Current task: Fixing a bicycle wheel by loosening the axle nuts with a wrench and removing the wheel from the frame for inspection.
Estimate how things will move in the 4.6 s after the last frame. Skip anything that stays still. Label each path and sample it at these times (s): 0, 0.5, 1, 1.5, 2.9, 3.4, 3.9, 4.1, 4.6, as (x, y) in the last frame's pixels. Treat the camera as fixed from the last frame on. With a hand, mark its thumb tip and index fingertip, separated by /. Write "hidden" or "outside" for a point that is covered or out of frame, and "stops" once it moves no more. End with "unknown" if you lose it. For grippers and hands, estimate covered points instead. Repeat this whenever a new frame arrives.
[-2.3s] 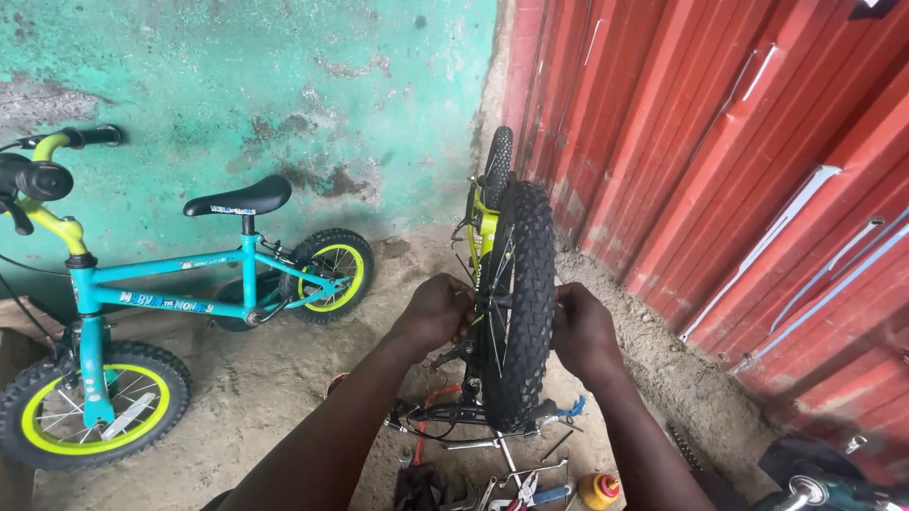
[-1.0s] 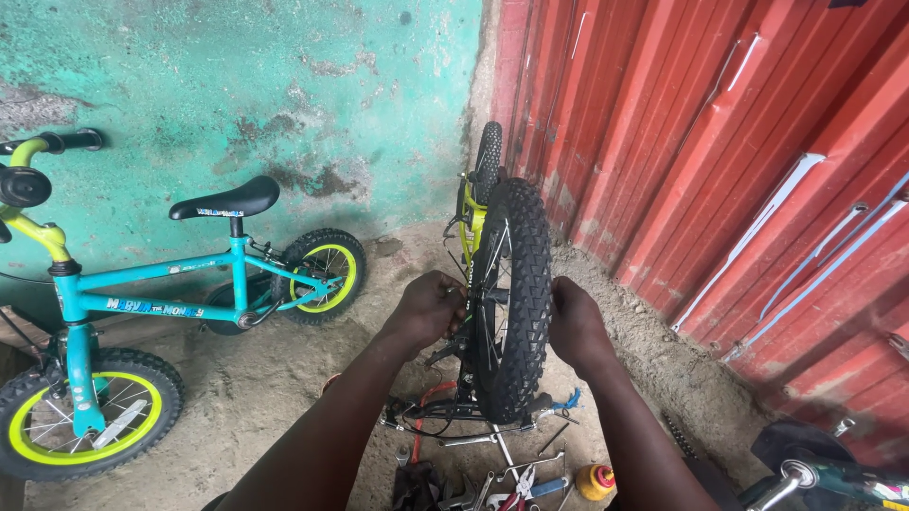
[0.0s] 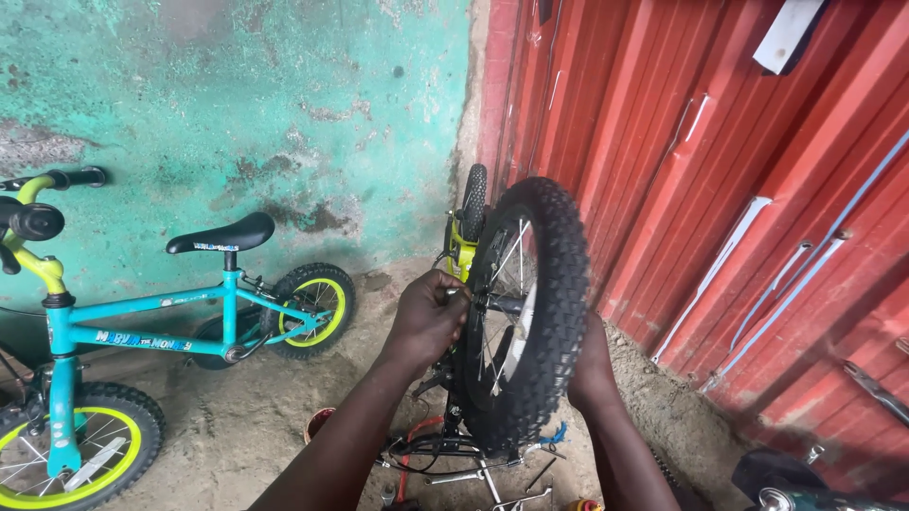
black bicycle wheel with knobby tire: (523, 312) (525, 315) (475, 290) (486, 351) (514, 283) (533, 300) (535, 296) (540, 284) (543, 280)
left hand: (463, 297)/(468, 297) (464, 305)/(467, 305) (448, 312)/(454, 303) (534, 400)/(544, 403) (529, 319)/(542, 341) unknown
right hand: (555, 319)/(545, 311) (539, 331)/(552, 312) (507, 243)/(498, 231) (434, 275)/(427, 288) (541, 300)/(531, 297) (565, 284)/(556, 275) (527, 308)/(525, 300) (548, 273)/(546, 263) (557, 279)/(559, 265)

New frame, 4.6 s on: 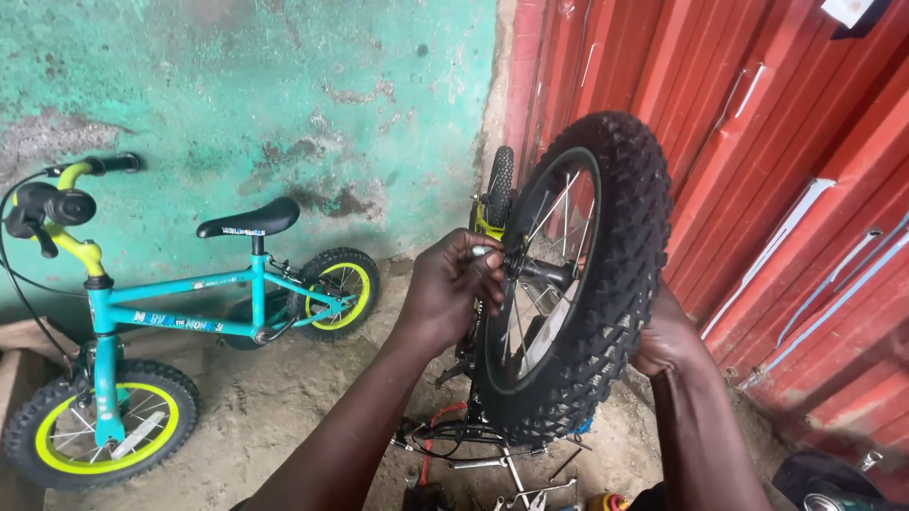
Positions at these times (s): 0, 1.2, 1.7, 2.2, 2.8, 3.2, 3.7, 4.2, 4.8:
black bicycle wheel with knobby tire: (572, 278) (516, 330) (517, 333) (506, 328) (508, 331) (512, 335) stops
left hand: (496, 255)/(503, 249) (471, 319)/(470, 320) (470, 327)/(467, 323) (467, 326)/(466, 319) (471, 331)/(468, 322) (471, 329)/(469, 323) (476, 328)/(469, 319) (473, 332)/(470, 320) (468, 333)/(470, 325)
right hand: (587, 277)/(590, 262) (548, 341)/(547, 326) (552, 338)/(549, 324) (548, 339)/(547, 324) (545, 344)/(540, 326) (546, 343)/(541, 328) (549, 334)/(542, 318) (551, 341)/(548, 327) (550, 343)/(548, 328)

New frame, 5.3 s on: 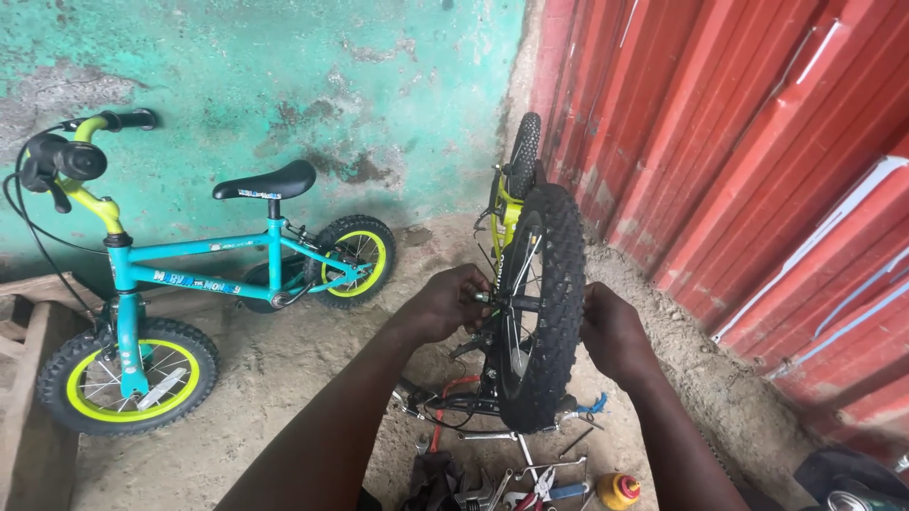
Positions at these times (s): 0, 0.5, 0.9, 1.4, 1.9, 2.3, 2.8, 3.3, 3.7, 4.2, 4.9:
right hand: (576, 322)/(572, 308) (573, 321)/(568, 308) (567, 316)/(564, 308) (568, 314)/(566, 308) (576, 316)/(571, 306) (580, 311)/(571, 313) (574, 325)/(574, 307) (574, 326)/(570, 311) (578, 321)/(572, 307) (589, 300)/(574, 336) (590, 300)/(575, 343)

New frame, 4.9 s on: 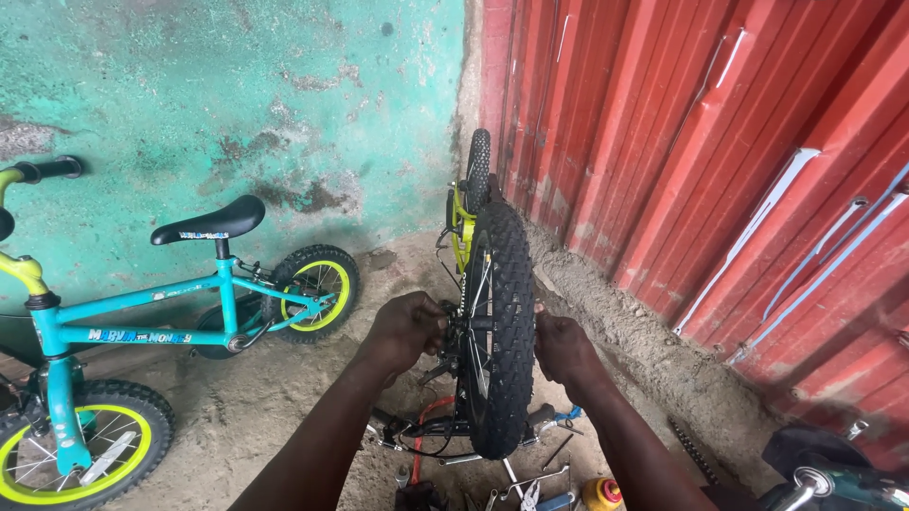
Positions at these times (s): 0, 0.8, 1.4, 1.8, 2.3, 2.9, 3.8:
left hand: (445, 319)/(444, 321) (448, 315)/(446, 316) (445, 320)/(447, 318) (446, 311)/(445, 304) (440, 320)/(454, 316) (445, 306)/(451, 334) (450, 321)/(452, 303)
right hand: (541, 312)/(532, 355) (544, 319)/(534, 330) (538, 310)/(536, 349) (537, 305)/(532, 345) (535, 311)/(522, 335) (538, 311)/(520, 335) (543, 308)/(532, 337)

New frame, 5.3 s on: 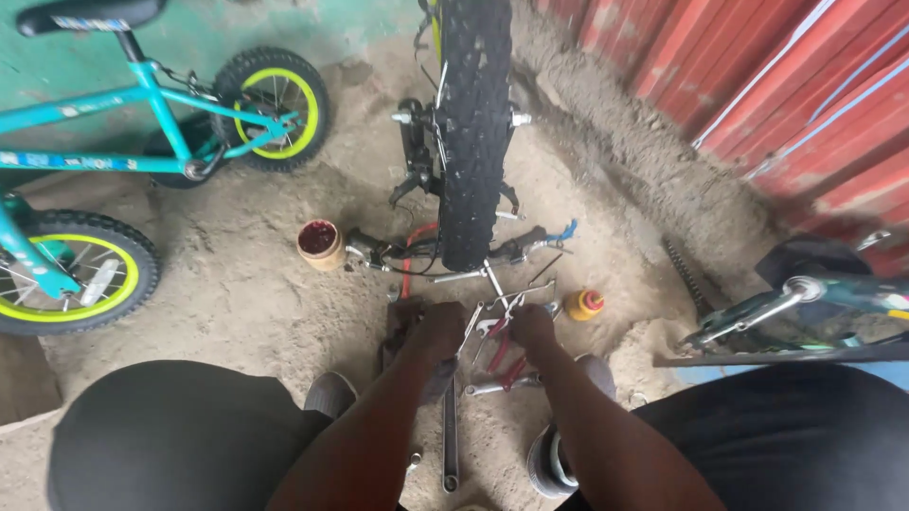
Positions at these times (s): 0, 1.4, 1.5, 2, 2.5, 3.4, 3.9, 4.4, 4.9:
black bicycle wheel with knobby tire: (472, 125) (472, 125) (472, 125) (472, 125) (494, 112) (485, 119) (484, 117) (491, 124) (492, 118)
L-shaped silver socket wrench: (500, 386) (582, 150) (581, 147) (551, 148) (597, 44) (558, 50) (559, 49) (572, 35) (572, 20)
blue-handled flat wrench: (514, 321) (562, 332) stops
left hand: (459, 331)/(454, 324) (584, 227)/(574, 204) (542, 299)/(535, 252) (447, 85)/(445, 101) (443, 122)/(456, 125) (443, 122)/(450, 134) (442, 124)/(449, 133) (446, 121)/(455, 133) (448, 125)/(456, 138)
right hand: (516, 311)/(517, 316) (562, 154)/(537, 182) (563, 153)/(547, 179) (537, 162)/(535, 183) (625, 6)/(630, 48) outside outside outside outside

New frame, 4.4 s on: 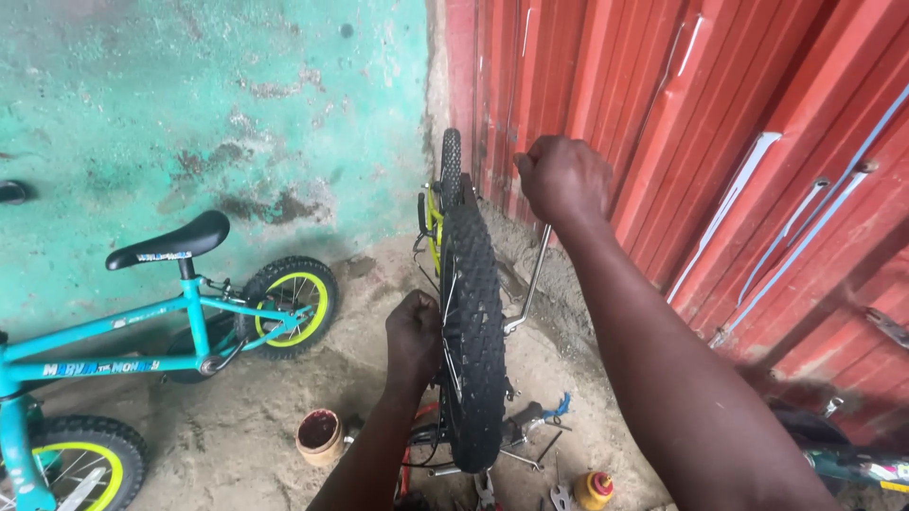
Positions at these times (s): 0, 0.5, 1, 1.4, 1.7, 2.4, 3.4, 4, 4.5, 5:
L-shaped silver socket wrench: (540, 265) (535, 274) (536, 275) (534, 276) (527, 272) (526, 277) (509, 253) (505, 253) (517, 262) (495, 218)
left hand: (429, 310)/(438, 322) (431, 313)/(439, 326) (429, 309)/(438, 321) (428, 308)/(437, 318) (429, 304)/(437, 315) (431, 311)/(438, 318) (434, 311)/(443, 324) (441, 308)/(449, 321) (435, 309)/(440, 323) (405, 282)/(403, 251)
right hand: (522, 162)/(529, 171) (539, 144)/(541, 158) (551, 151)/(545, 161) (554, 153)/(553, 155) (566, 168)/(562, 165) (526, 201)/(536, 207) (507, 249)/(514, 253) (509, 267)/(499, 274) (525, 271)/(504, 279) (530, 246)/(527, 232)

